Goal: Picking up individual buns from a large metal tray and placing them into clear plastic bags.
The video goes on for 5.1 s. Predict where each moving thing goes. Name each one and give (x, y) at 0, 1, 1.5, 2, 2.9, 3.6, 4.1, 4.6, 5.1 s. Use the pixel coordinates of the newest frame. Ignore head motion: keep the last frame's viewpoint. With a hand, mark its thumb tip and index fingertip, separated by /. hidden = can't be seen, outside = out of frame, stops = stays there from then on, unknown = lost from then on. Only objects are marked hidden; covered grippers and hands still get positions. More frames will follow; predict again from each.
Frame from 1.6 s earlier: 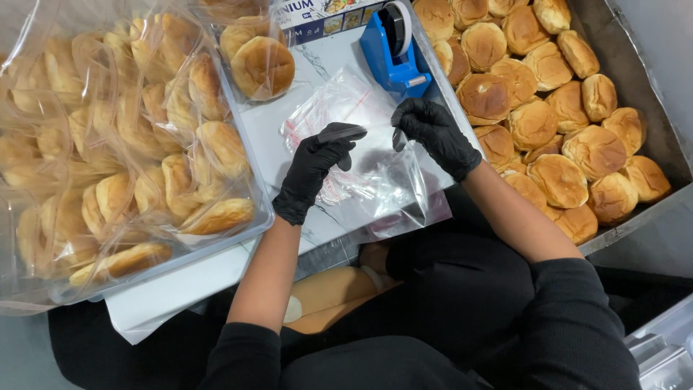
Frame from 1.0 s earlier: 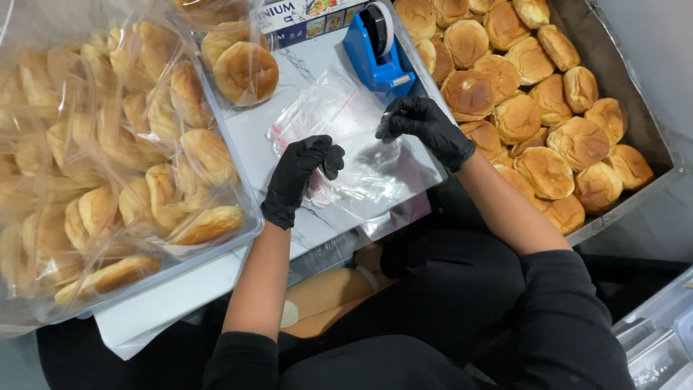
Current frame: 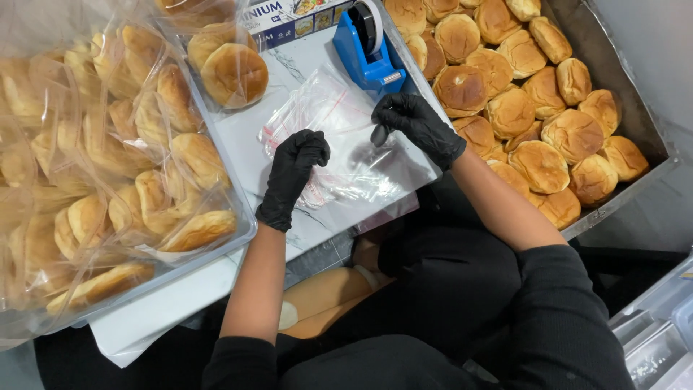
golden bun with a pale spot: (460, 90) (460, 90) (460, 90) (472, 82) (479, 94) (474, 93) (503, 41) (423, 47) (312, 90)
clear plastic zip bag: (377, 165) (381, 148) (372, 143) (372, 143) (376, 145) (375, 144) (369, 147) (370, 149) (365, 154)
right hand: (374, 114)/(369, 120) (395, 88)/(393, 79) (469, 80)/(478, 66) (477, 78)/(488, 59) (525, 159)/(520, 137) (467, 103)/(497, 78) (512, 42)/(516, 31) (422, 71)/(424, 25) (313, 80)/(302, 47)

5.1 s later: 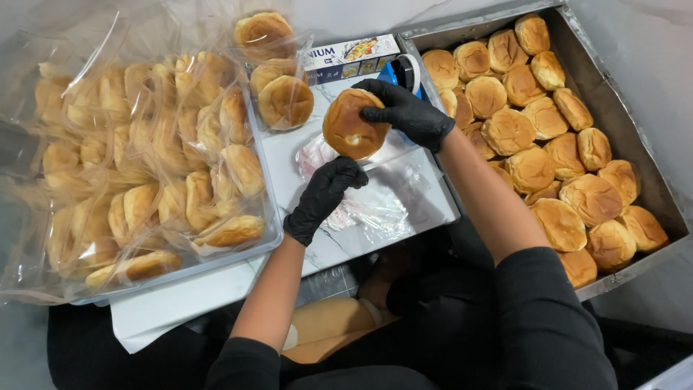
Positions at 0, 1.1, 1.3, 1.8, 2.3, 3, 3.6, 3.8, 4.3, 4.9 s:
golden bun with a pale spot: (355, 124) (375, 157) (375, 161) (378, 170) (379, 188) (373, 203) (383, 123) (371, 132) (370, 135) (368, 138)
clear plastic zip bag: (392, 186) (386, 184) (386, 185) (386, 184) (383, 191) (377, 198) (386, 129) (377, 134) stops
left hand: (357, 168)/(362, 173) (339, 158)/(341, 160) (338, 157)/(341, 159) (344, 159)/(346, 160) (349, 162)/(347, 167) (357, 166)/(353, 160) (339, 150)/(341, 130) (338, 150)/(344, 130) (328, 149)/(341, 130) (322, 146)/(329, 124)
right hand: (356, 115)/(351, 87) (367, 142)/(361, 144) (379, 160)/(369, 147) (379, 173)/(378, 162) (383, 187)/(380, 180) (376, 201)/(373, 195) (400, 121)/(399, 112) (388, 128)/(387, 125) (395, 134)/(380, 123) (382, 134)/(384, 130)

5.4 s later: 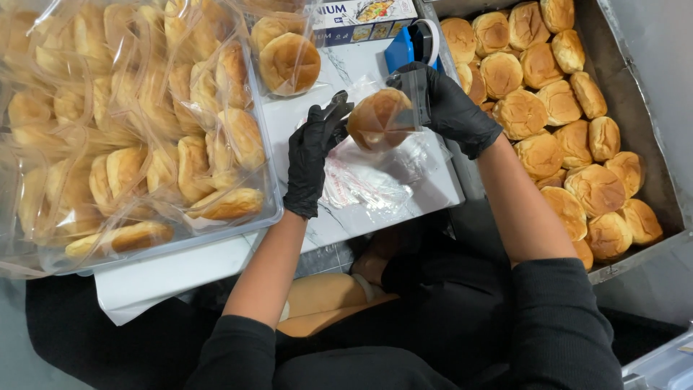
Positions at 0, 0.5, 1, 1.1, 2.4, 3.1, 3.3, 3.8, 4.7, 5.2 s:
golden bun with a pale spot: (380, 119) (377, 117) (362, 116) (361, 118) (360, 110) (347, 120) (348, 119) (342, 120) (341, 116) (355, 119)
clear plastic zip bag: (386, 113) (386, 113) (377, 113) (377, 115) (377, 108) (368, 115) (368, 114) (365, 102) (363, 96) (376, 98)
left hand: (314, 114)/(336, 96) (339, 117)/(329, 86) (368, 135)/(349, 107) (367, 137)/(348, 107) (355, 123)/(329, 93) (359, 127)/(335, 104) (355, 121)/(333, 103) (328, 110)/(328, 103) (316, 113)/(324, 106) (329, 116)/(332, 107)
right hand: (394, 111)/(392, 80) (393, 118)/(397, 84) (376, 117)/(381, 84) (374, 118)/(381, 85) (391, 110)/(388, 94) (373, 120)/(371, 96) (375, 113)/(364, 97) (386, 136)/(390, 110) (393, 136)/(398, 122) (356, 128)/(360, 108)

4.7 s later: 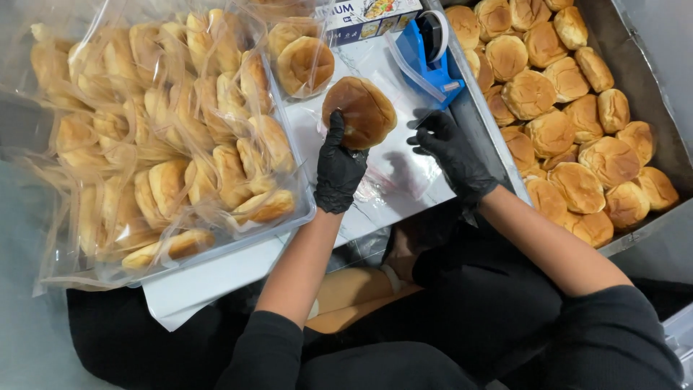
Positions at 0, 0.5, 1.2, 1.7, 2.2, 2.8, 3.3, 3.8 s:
golden bun with a pale spot: (360, 113) (376, 114) (378, 111) (375, 110) (374, 112) (383, 113) (416, 101) (405, 124)
clear plastic zip bag: (379, 91) (395, 92) (391, 90) (388, 88) (387, 88) (395, 90) (428, 77) (410, 104)
left hand: (336, 112)/(341, 105) (350, 114)/(351, 105) (339, 101)/(343, 93) (332, 103)/(344, 94) (332, 103)/(342, 94) (331, 105)/(339, 94) (345, 110)/(341, 93) (400, 136)/(381, 111)
right hand: (415, 128)/(417, 113) (380, 123)/(381, 103) (385, 122)/(393, 91) (416, 97)/(402, 95) (417, 100)/(414, 88) (391, 122)/(396, 98) (426, 96)/(433, 75) (416, 121)/(420, 102)

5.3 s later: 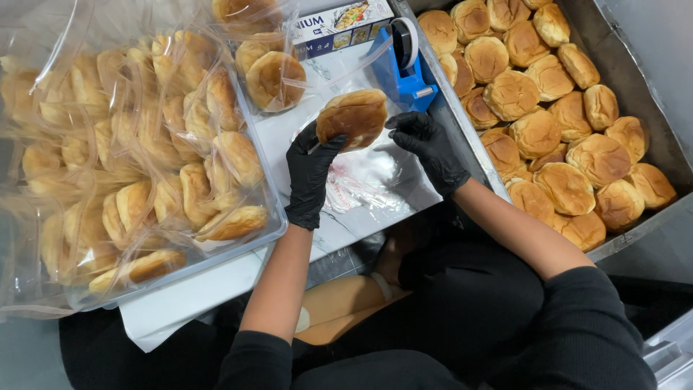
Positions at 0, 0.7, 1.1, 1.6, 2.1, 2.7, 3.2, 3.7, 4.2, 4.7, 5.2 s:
golden bun with a pale spot: (352, 120) (372, 133) (380, 133) (424, 92) (420, 96) (426, 101) (399, 96) (326, 101) (341, 102) (328, 116) (295, 87)
clear plastic zip bag: (348, 97) (368, 111) (382, 113) (436, 69) (429, 78) (433, 97) (407, 76) (331, 79) (341, 77) (330, 93) (293, 70)
left hand: (351, 132)/(324, 114) (363, 148)/(341, 124) (352, 126)/(346, 110) (341, 131)/(326, 108) (343, 135)/(314, 108) (324, 131)/(303, 108) (348, 182)/(326, 140) (310, 130)/(285, 112) (304, 127)/(309, 109) (327, 133)/(313, 124) (323, 181)/(307, 157)
right hand: (388, 135)/(392, 120) (390, 148)/(395, 99) (385, 139)/(389, 116) (429, 97)/(436, 82) (433, 104)/(422, 92) (437, 104)/(425, 92) (399, 95)/(405, 66) (330, 111)/(330, 69) (341, 114)/(344, 86) (333, 120)/(337, 87) (299, 92)/(303, 61)

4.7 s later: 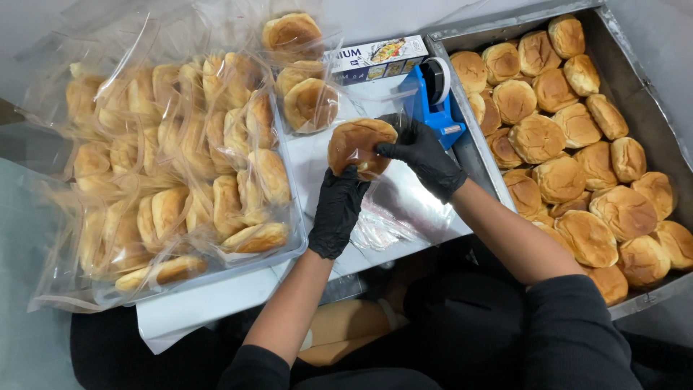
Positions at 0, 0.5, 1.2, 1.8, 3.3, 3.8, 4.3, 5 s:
golden bun with a pale spot: (362, 148) (331, 117) (314, 126) stops
clear plastic zip bag: (366, 128) (332, 101) (315, 109) (318, 114) stops
clear plastic zip bag: hidden hidden hidden (396, 194) (420, 186) (414, 191) (412, 191) (503, 120)
left hand: (355, 160)/(342, 151) (347, 207)/(334, 183) (332, 210)/(327, 190) (333, 213)/(327, 191) (389, 176)/(385, 161) (378, 164)/(377, 156) (367, 159)/(373, 148) (403, 213)/(396, 168)
right hand: (365, 152)/(372, 121) (333, 120)/(341, 91) (324, 118)/(335, 94) (393, 162)/(390, 152) (447, 176)/(453, 138) (438, 157)/(441, 147) (427, 168)/(432, 155) (513, 122)/(509, 120)

